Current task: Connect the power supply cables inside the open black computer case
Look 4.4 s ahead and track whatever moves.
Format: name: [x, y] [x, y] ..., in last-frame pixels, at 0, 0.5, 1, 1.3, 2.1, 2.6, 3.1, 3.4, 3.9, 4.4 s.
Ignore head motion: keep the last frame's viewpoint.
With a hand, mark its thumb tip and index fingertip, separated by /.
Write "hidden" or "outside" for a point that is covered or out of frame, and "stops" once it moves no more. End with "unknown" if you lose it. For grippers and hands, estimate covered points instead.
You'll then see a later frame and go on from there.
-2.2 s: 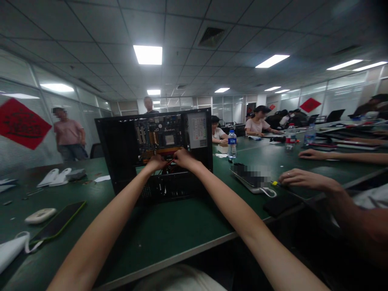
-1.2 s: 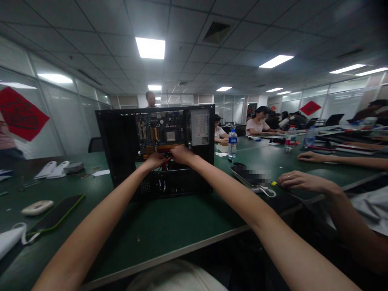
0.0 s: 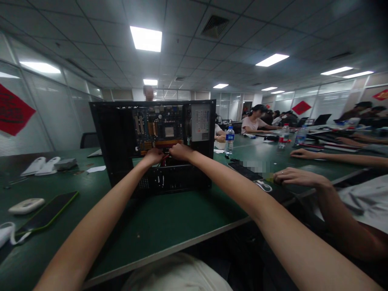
left hand: [164, 157]/[163, 161] [167, 154]/[165, 156] [164, 155]/[166, 158] [164, 156]/[166, 159] [165, 156]/[166, 159] [164, 156]/[166, 159] [165, 155]/[166, 158] [164, 155]/[167, 158] [165, 156]/[167, 158] [164, 153]/[166, 151]

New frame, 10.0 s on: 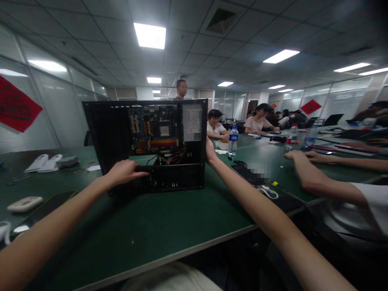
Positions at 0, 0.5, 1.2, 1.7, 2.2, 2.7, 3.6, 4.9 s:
multicolored power cable bundle: [172, 156] [172, 156] [172, 156] [172, 156] [172, 156] [163, 157] [156, 151] [158, 146]
left hand: [148, 175]/[137, 176] [153, 173]/[145, 171] [153, 174]/[145, 174] [158, 173]/[148, 172] [148, 160]/[145, 163] [157, 165]/[157, 168] [149, 157]/[157, 155] [156, 136]/[155, 138]

